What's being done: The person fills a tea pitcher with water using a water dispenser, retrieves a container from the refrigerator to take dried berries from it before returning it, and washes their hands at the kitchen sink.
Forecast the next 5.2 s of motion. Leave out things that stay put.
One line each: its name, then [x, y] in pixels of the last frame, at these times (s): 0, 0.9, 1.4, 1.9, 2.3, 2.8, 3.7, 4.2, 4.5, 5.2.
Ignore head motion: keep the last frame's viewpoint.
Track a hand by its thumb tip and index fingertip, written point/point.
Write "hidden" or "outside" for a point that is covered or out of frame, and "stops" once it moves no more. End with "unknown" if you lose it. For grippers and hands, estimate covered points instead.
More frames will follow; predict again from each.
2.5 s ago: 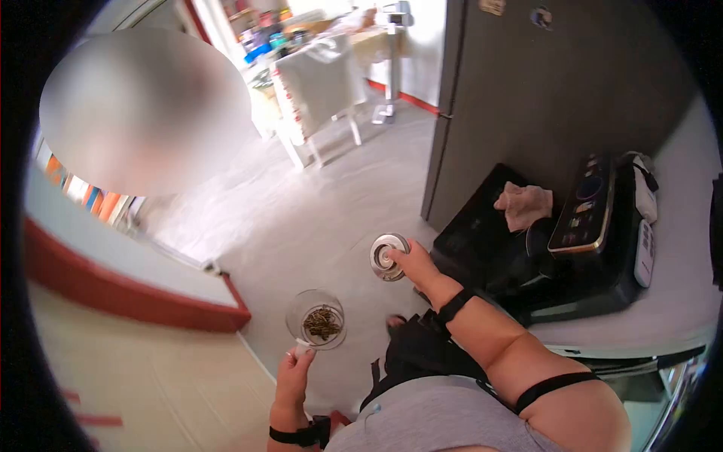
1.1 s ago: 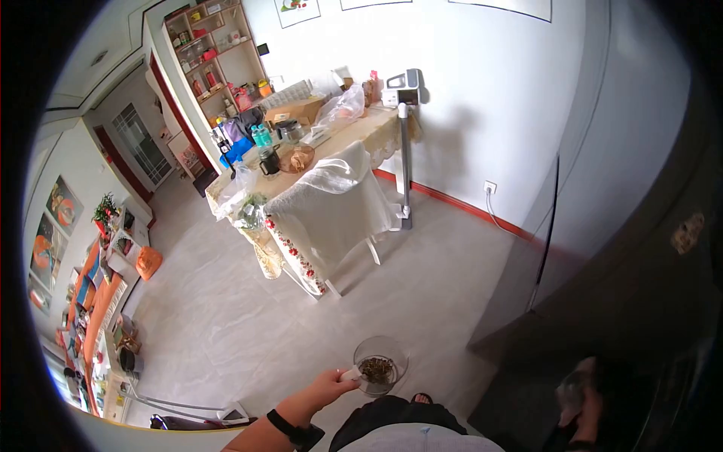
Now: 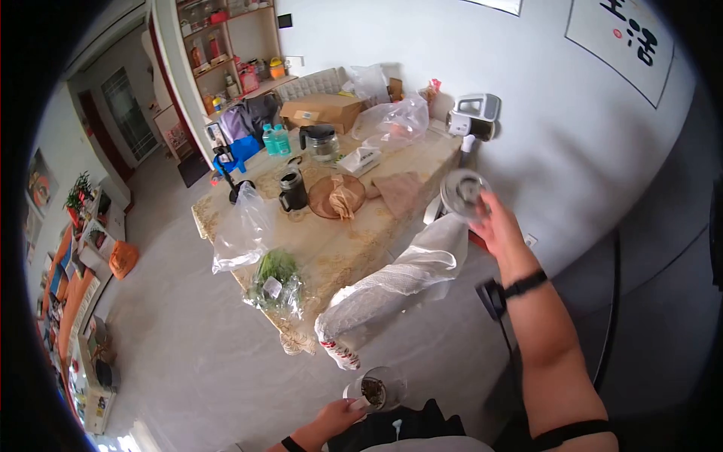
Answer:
glass tea pitcher with white handle: [377, 391] outside outside stops
round steel pitcher lid: [464, 194] outside outside outside outside hidden outside hidden outside outside
left hand: [366, 411]/[359, 410] outside unknown
right hand: [485, 192]/[479, 198] outside outside outside unknown

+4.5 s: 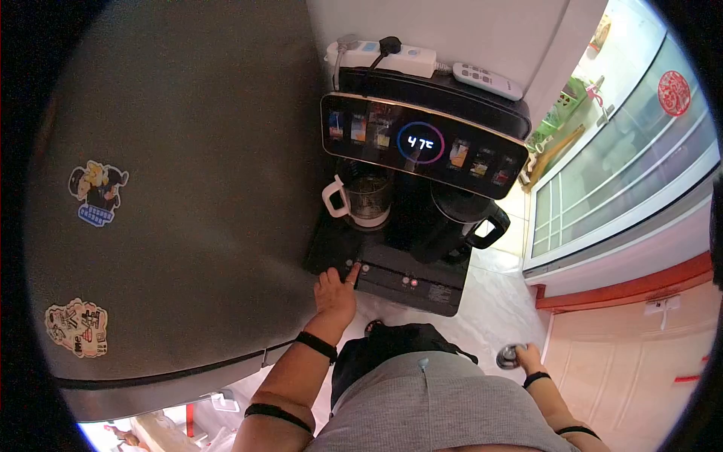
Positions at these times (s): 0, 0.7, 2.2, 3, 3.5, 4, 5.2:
round steel pitcher lid: [509, 357] [501, 352] [508, 343] stops
left hand: [346, 291]/[356, 266] [338, 305]/[324, 277] [330, 292]/[325, 278] stops
right hand: [518, 348]/[525, 346] [508, 344]/[515, 340] [511, 336]/[512, 333] [512, 335]/[511, 342] [510, 338]/[510, 343] [509, 333]/[510, 338] [510, 332]/[510, 338]

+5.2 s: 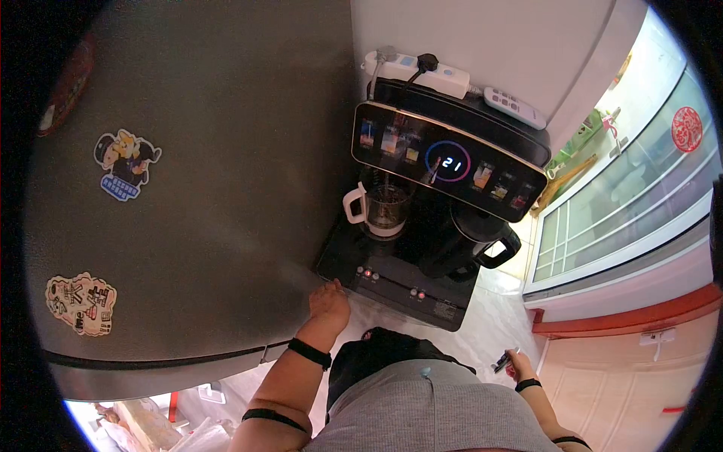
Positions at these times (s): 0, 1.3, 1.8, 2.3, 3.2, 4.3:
left hand: [338, 292]/[335, 282] [339, 291]/[335, 282] [338, 293]/[334, 282] [338, 291]/[335, 283] [338, 324]/[326, 304] [333, 386]/[327, 385]

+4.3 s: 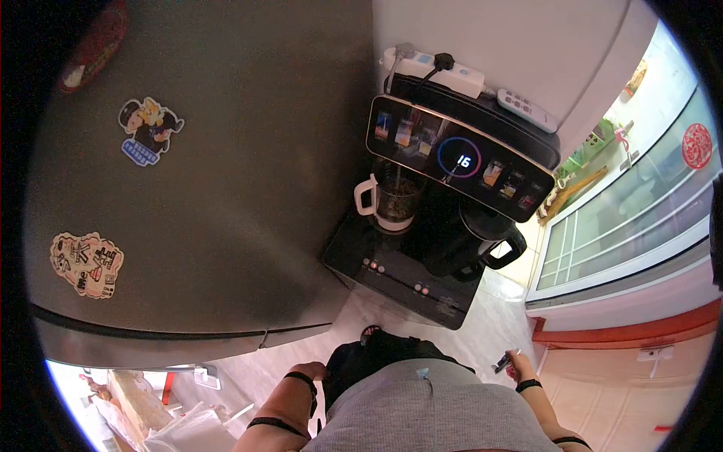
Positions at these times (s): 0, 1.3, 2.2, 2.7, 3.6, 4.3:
left hand: [331, 377]/[324, 376] [325, 372]/[327, 365] [363, 209]/[352, 188] [363, 196]/[358, 183] [361, 198]/[358, 186] [360, 205]/[349, 183]

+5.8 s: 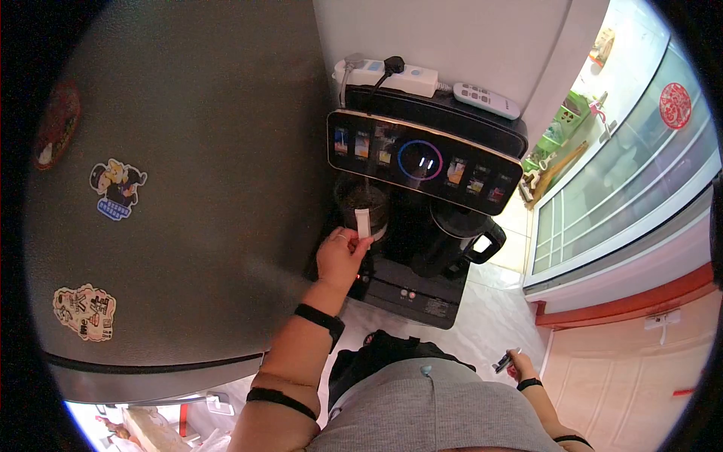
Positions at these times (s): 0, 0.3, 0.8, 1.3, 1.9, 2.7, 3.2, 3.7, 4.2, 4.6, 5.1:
round steel pitcher lid: [504, 362] [504, 362] [503, 364] [504, 364] [505, 364] [500, 356] [486, 351] [440, 375] [430, 364] stops
left hand: [368, 240]/[358, 240] [394, 233]/[380, 237] [414, 238]/[404, 218] [381, 272]/[377, 245] [385, 257]/[387, 233] [329, 381]/[325, 375] [306, 430]/[306, 433] [270, 414]/[270, 416] [281, 433]/[279, 431] unknown
right hand: [509, 352]/[509, 358] [509, 351]/[509, 360] [510, 352]/[509, 361] [511, 352]/[510, 361] [510, 354]/[510, 361] [501, 347]/[503, 352] [484, 342]/[488, 348] [437, 369]/[442, 376] [424, 360]/[432, 367] [417, 356]/[427, 362] [419, 355]/[429, 363]

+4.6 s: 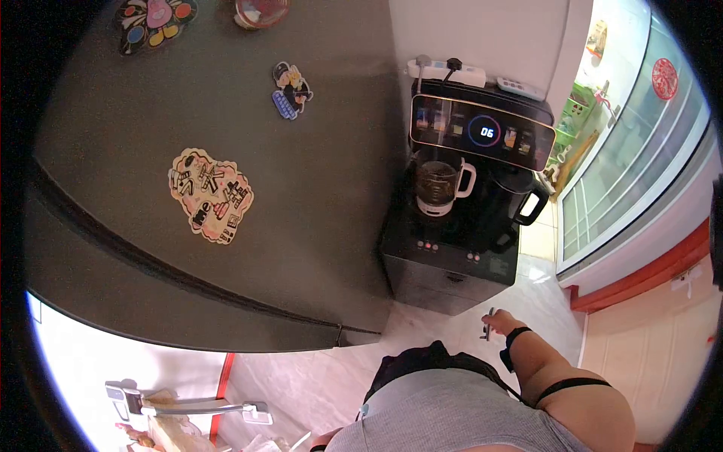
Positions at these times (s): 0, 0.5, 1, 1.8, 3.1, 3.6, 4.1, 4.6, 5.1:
round steel pitcher lid: [488, 324] [490, 326] [430, 313] [417, 322] [500, 251] stops
right hand: [483, 319]/[491, 326] [484, 320]/[492, 328] [433, 306]/[428, 301] [427, 313]/[418, 311] [512, 249]/[510, 254] [507, 250]/[504, 256] [513, 263]/[516, 260] [532, 326]/[535, 326] [502, 327]/[509, 328]

